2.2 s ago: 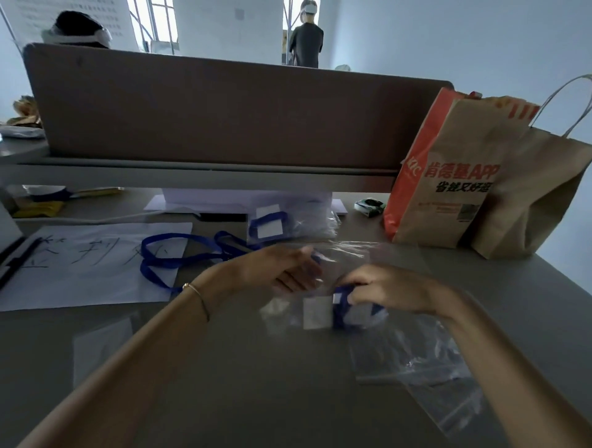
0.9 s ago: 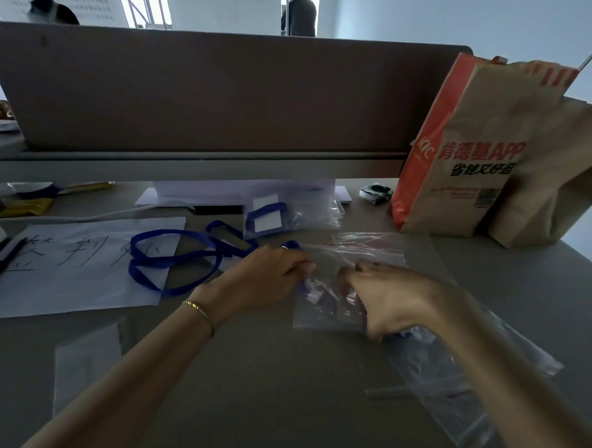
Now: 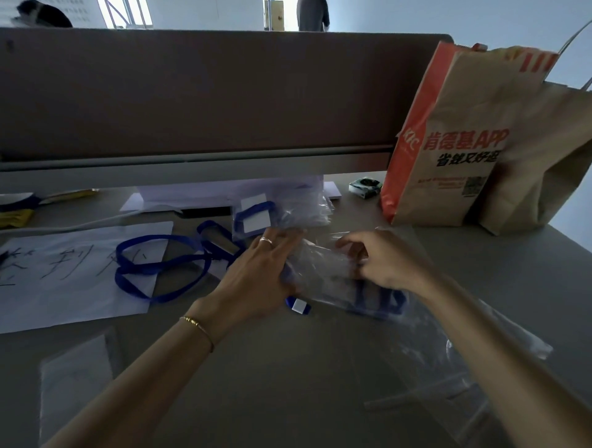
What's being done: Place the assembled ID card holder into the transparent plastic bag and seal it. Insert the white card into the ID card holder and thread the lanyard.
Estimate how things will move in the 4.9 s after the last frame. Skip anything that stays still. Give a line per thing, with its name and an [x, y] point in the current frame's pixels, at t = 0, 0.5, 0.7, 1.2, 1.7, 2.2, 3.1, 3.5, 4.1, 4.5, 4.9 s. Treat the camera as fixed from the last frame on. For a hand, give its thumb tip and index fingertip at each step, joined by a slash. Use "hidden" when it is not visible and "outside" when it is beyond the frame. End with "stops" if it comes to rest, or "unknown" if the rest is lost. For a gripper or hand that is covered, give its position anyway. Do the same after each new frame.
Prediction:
clear bag packed with ID badge: [344, 279] [330, 258] [316, 256] [295, 213] [275, 197] [276, 199] [269, 203] stops
blue lanyard with white tag: [220, 242] [220, 242] [220, 242] [220, 242] [220, 242] [220, 242] [265, 287] [168, 310] [170, 336] [206, 306] [275, 262]
clear ID holder with white card: [77, 379] [77, 379] [77, 379] [77, 379] [77, 379] [77, 379] [77, 379] [77, 379] [80, 399] [140, 328] [201, 264]
left hand: [298, 277]/[306, 228] [306, 247]/[312, 241] [285, 236]/[292, 229] [245, 212]/[250, 218] [231, 205]/[229, 196] [234, 203]/[223, 182] [237, 316]/[252, 296] [93, 341]/[112, 320] [83, 418]/[78, 347] [121, 316]/[125, 302] [200, 250]/[202, 246]
right hand: [352, 273]/[334, 249] [345, 258]/[326, 225] [345, 274]/[347, 264] [334, 206]/[332, 208] [314, 197]/[315, 196] [314, 194]/[322, 185] [295, 325]/[299, 322] [206, 305]/[192, 328] [188, 310]/[139, 330] [211, 267]/[209, 272] [281, 207]/[284, 229]

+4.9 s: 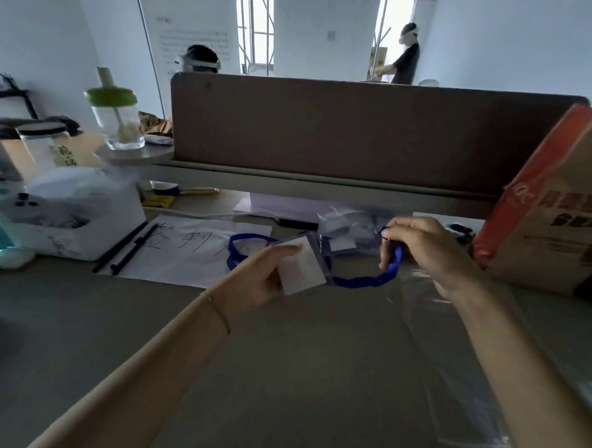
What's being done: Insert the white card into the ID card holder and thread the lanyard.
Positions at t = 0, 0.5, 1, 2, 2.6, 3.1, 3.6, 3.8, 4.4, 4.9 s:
blue lanyard with white tag: [381, 275] [386, 289] [371, 284] [332, 263] [317, 246] [303, 293] [306, 275] [299, 257] [287, 229] [286, 297]
clear ID holder with white card: [302, 265] [336, 271] [329, 255] [314, 219] [320, 217] [308, 292] [301, 285] [304, 258] [291, 211] [293, 294]
left hand: [305, 252]/[305, 251] [318, 266]/[330, 256] [308, 241]/[328, 227] [300, 219]/[308, 223] [295, 211]/[298, 195] [309, 268]/[318, 258] [297, 251]/[306, 243] [294, 233]/[298, 226] [275, 202]/[275, 193] [297, 270]/[308, 260]
right hand: [385, 232]/[384, 251] [357, 235]/[350, 247] [339, 235]/[335, 255] [323, 247]/[317, 265] [318, 266]/[322, 285] [336, 266]/[348, 285] [324, 259]/[338, 284] [318, 243]/[333, 272] [295, 271]/[301, 298] [318, 273]/[325, 295]

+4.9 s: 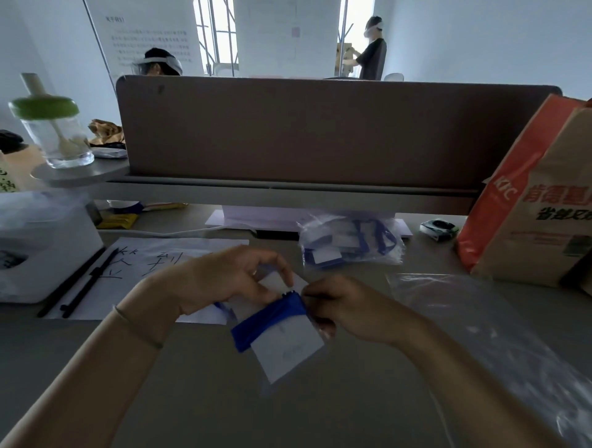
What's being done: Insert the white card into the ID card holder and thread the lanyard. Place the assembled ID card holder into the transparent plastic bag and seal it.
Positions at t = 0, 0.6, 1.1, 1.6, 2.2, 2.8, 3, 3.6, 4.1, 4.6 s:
blue lanyard with white tag: [269, 320] [302, 279] [318, 261] [344, 256] outside outside outside [569, 427] [536, 428] [469, 391]
clear ID holder with white card: [276, 329] [299, 284] [316, 262] [353, 253] outside outside outside [559, 444] [527, 429] [460, 389]
clear zip bag with red seal: [486, 346] [486, 346] [486, 346] [486, 346] [486, 346] outside outside outside outside [549, 423]
left hand: [278, 298]/[290, 285] [294, 266]/[297, 256] [303, 259]/[304, 248] [325, 280]/[337, 250] outside/[554, 431] outside/[542, 447] outside outside [568, 447]/outside [442, 428]/[441, 401]
right hand: [302, 298]/[312, 321] [313, 278]/[310, 302] [309, 269]/[298, 305] [342, 278]/[342, 264] outside outside outside outside outside outside

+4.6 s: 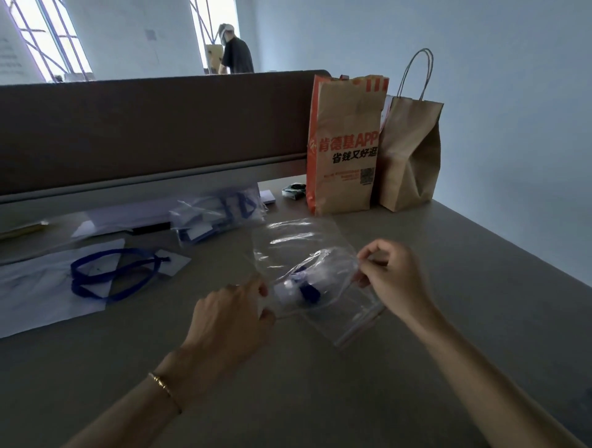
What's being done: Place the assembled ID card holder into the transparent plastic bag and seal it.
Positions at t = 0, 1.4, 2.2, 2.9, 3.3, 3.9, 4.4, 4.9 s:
blue lanyard with white tag: [306, 287] [255, 399] [265, 390] [265, 390] [265, 390] [268, 376] [256, 357] [252, 355]
clear ID holder with white card: [300, 288] [245, 403] [252, 398] [258, 395] [258, 395] [252, 387] hidden hidden
clear zip bag with red seal: [305, 268] [243, 343] [238, 347] [238, 347] [238, 347] [235, 319] [202, 289] [200, 282]
left hand: [269, 306]/[269, 291] [118, 249]/[145, 238] [238, 388]/[249, 363] [242, 327]/[247, 303] [233, 291]/[245, 276] [193, 271]/[196, 270] [189, 250]/[190, 231] [198, 249]/[184, 234]
right hand: [359, 261]/[355, 260] [281, 236]/[291, 202] [245, 390]/[236, 337] [248, 330]/[247, 296] [249, 295]/[244, 275] [224, 270]/[222, 236] [209, 253]/[206, 251] [205, 254]/[202, 251]

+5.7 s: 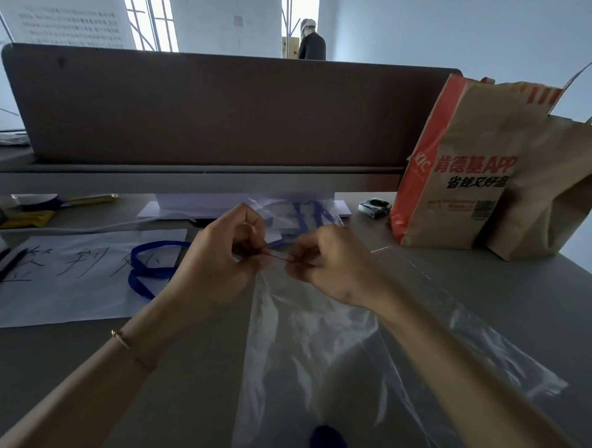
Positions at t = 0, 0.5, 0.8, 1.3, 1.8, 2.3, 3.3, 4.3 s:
blue lanyard with white tag: [327, 438] [318, 432] [313, 427] [300, 421] [295, 421] [282, 413] [284, 413] [265, 354]
clear ID holder with white card: hidden [290, 442] [289, 436] [283, 431] [281, 431] [272, 416] [259, 410] [265, 357]
clear zip bag with red seal: [319, 356] [307, 348] [301, 341] [293, 342] [288, 341] [273, 340] [264, 381] [272, 364]
left hand: [265, 260]/[261, 242] [256, 250]/[248, 232] [244, 242]/[235, 223] [228, 236]/[218, 216] [219, 239]/[208, 219] [205, 232]/[195, 220] [259, 352]/[270, 347] [227, 281]/[243, 299]
right hand: [287, 266]/[290, 268] [297, 261]/[302, 261] [308, 255]/[314, 252] [325, 247]/[327, 248] [331, 246]/[334, 244] [353, 240]/[353, 240] outside/[247, 384] [271, 331]/[275, 347]

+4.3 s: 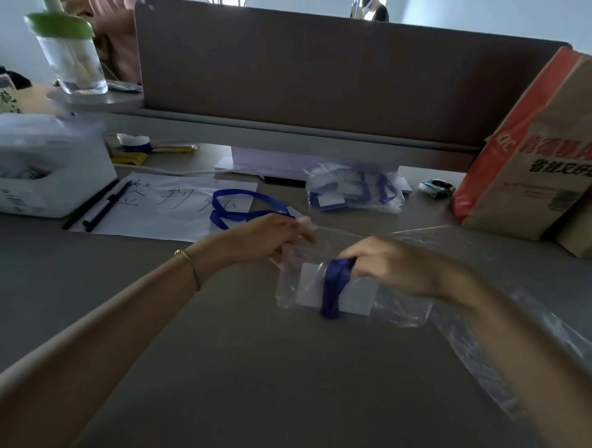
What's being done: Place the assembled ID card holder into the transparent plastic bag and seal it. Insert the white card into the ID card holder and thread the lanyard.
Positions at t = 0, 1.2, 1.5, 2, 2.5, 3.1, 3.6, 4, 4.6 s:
blue lanyard with white tag: [336, 287] [343, 318] [346, 320] [351, 263] [341, 212] [356, 203] [352, 209] stops
clear ID holder with white card: [336, 290] [333, 314] [336, 318] [343, 262] [338, 212] [350, 203] [346, 211] stops
clear zip bag with red seal: [352, 288] [359, 321] [355, 320] [356, 263] [361, 206] [362, 197] [356, 203] stops
blue lanyard: [245, 209] [245, 209] [245, 209] [245, 209] [245, 209] [245, 209] [237, 191] [218, 194] [230, 203]
clear ID holder with white card: [301, 223] [301, 223] [301, 223] [301, 223] [301, 223] [301, 223] [290, 212] [278, 235] [286, 248]
left hand: [305, 224]/[314, 243] [327, 295]/[320, 275] [317, 285]/[312, 281] [323, 231]/[315, 238] [300, 198]/[306, 203] [309, 197]/[313, 196] [263, 237]/[270, 220] [244, 228]/[248, 226] [231, 216]/[238, 212]
right hand: [346, 267]/[346, 282] [348, 304]/[343, 286] [347, 315]/[347, 295] [352, 261]/[360, 249] [390, 213]/[385, 214] [404, 204]/[398, 204] [301, 225]/[281, 209] [256, 245]/[277, 220] [289, 263]/[280, 231]

